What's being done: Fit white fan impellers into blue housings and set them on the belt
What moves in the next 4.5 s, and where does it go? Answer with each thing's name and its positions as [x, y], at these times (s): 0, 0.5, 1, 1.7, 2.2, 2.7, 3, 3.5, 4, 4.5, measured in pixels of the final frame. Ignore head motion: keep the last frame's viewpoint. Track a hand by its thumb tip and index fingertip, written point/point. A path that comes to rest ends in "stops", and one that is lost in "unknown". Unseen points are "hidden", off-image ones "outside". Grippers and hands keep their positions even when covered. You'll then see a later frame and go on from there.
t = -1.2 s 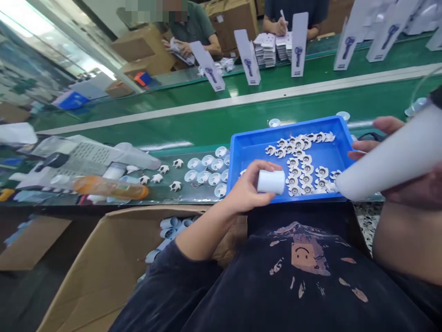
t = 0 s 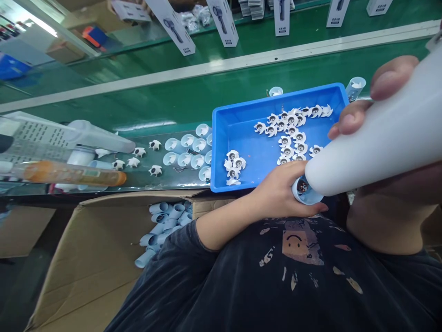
light blue cylindrical housing: [307, 191] [274, 174] [233, 153] [231, 147] [224, 144] [257, 172] [266, 177] [277, 171] [275, 162] [274, 177]
white fan impeller: hidden hidden hidden [264, 160] [258, 165] [262, 169] [267, 175] [280, 170] [276, 162] [276, 176]
left hand: [326, 209]/[322, 180] [283, 188]/[283, 160] [247, 158]/[238, 142] [243, 152]/[235, 135] [237, 151]/[221, 129] [264, 181]/[263, 158] [273, 180]/[272, 161] [284, 176]/[283, 158] [288, 174]/[283, 150] [287, 184]/[281, 163]

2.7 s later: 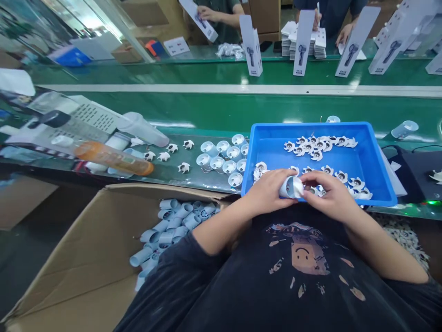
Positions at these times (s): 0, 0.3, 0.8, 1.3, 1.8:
light blue cylindrical housing: [289, 188] [297, 193] [308, 190] [309, 182] [311, 196]
white fan impeller: [298, 186] [304, 192] [312, 189] [310, 182] [312, 195]
left hand: [294, 197]/[297, 176] [303, 198]/[305, 180] [314, 196]/[314, 179] [320, 195]/[317, 173] [323, 204]/[319, 184]
right hand: [303, 189]/[297, 182] [311, 193]/[304, 186] [311, 194]/[305, 188] [318, 200]/[313, 187] [310, 193]/[307, 195]

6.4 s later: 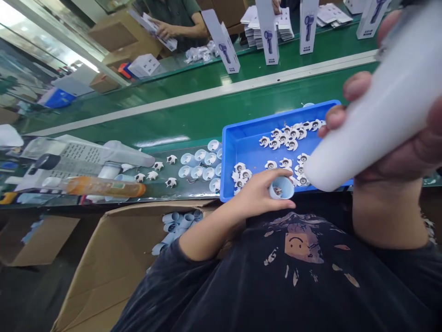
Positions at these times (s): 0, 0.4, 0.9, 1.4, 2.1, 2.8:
white dispenser bottle with green cap: [383, 106] [383, 132] [370, 144] [368, 164] stops
light blue cylindrical housing: [281, 189] [309, 201] [312, 204] [261, 169] [273, 166] [275, 178]
white fan impeller: hidden hidden hidden hidden [306, 159] [268, 175]
left hand: [295, 208]/[289, 174] [328, 211]/[321, 194] [328, 214]/[325, 191] [269, 174]/[263, 161] [272, 177]/[263, 159] [278, 190]/[273, 165]

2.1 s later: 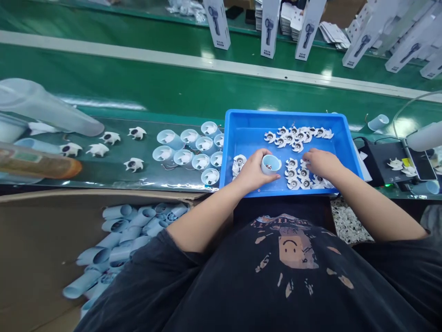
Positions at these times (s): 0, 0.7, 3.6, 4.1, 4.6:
light blue cylindrical housing: [271, 165] [282, 179] [331, 111] stops
white fan impeller: [305, 163] [289, 175] hidden hidden hidden
light blue cylindrical housing: hidden hidden hidden [168, 174] [315, 175]
left hand: [279, 176]/[271, 156] [291, 191]/[289, 165] unknown
right hand: [310, 162]/[304, 161] [294, 178]/[288, 170] unknown

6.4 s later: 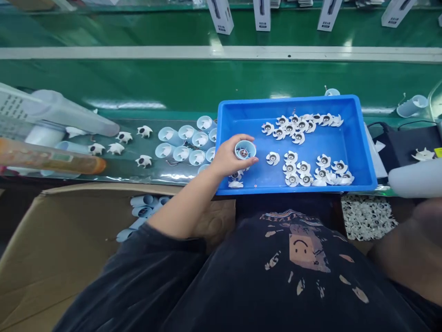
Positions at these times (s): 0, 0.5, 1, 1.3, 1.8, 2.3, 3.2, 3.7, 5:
light blue cylindrical housing: [244, 150] [237, 142] [240, 135] [240, 135] [263, 163] [265, 170] [293, 164] [304, 82] [264, 171]
white fan impeller: [273, 159] [276, 153] [275, 160] [266, 157] [267, 161] [271, 170] [296, 163] [307, 78] hidden
left hand: [261, 158]/[254, 141] [253, 148]/[246, 130] [255, 142]/[241, 121] [252, 146]/[239, 125] [274, 175]/[272, 149] [272, 173]/[276, 154] [302, 182]/[307, 150] [304, 94]/[307, 73] [281, 192]/[285, 156]

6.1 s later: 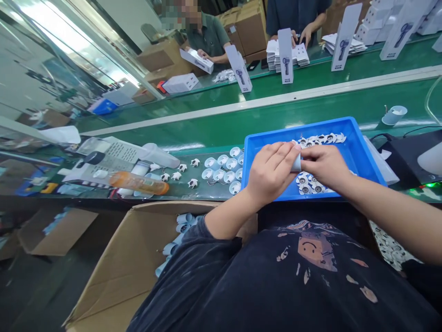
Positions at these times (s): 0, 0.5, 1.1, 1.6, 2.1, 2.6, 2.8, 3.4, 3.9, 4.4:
light blue cylindrical housing: [296, 160] [301, 165] [278, 202] [297, 203] [297, 195] [293, 202] [295, 206] [294, 213] [301, 203] [304, 201]
left hand: [303, 173]/[303, 152] [308, 173]/[306, 153] [262, 187]/[294, 169] [303, 233]/[298, 228] [304, 220]/[302, 216] [288, 206]/[293, 208] [291, 212]/[296, 214] [291, 210]/[295, 211] [303, 222]/[301, 213] [308, 226]/[305, 217]
right hand: [292, 155]/[292, 168] [294, 158]/[294, 169] [294, 210]/[282, 206] [281, 206]/[302, 208] [285, 192]/[292, 202] [300, 201]/[288, 198] [303, 206]/[290, 203] [302, 214]/[292, 211] [301, 211]/[297, 209] [299, 204]/[300, 206]

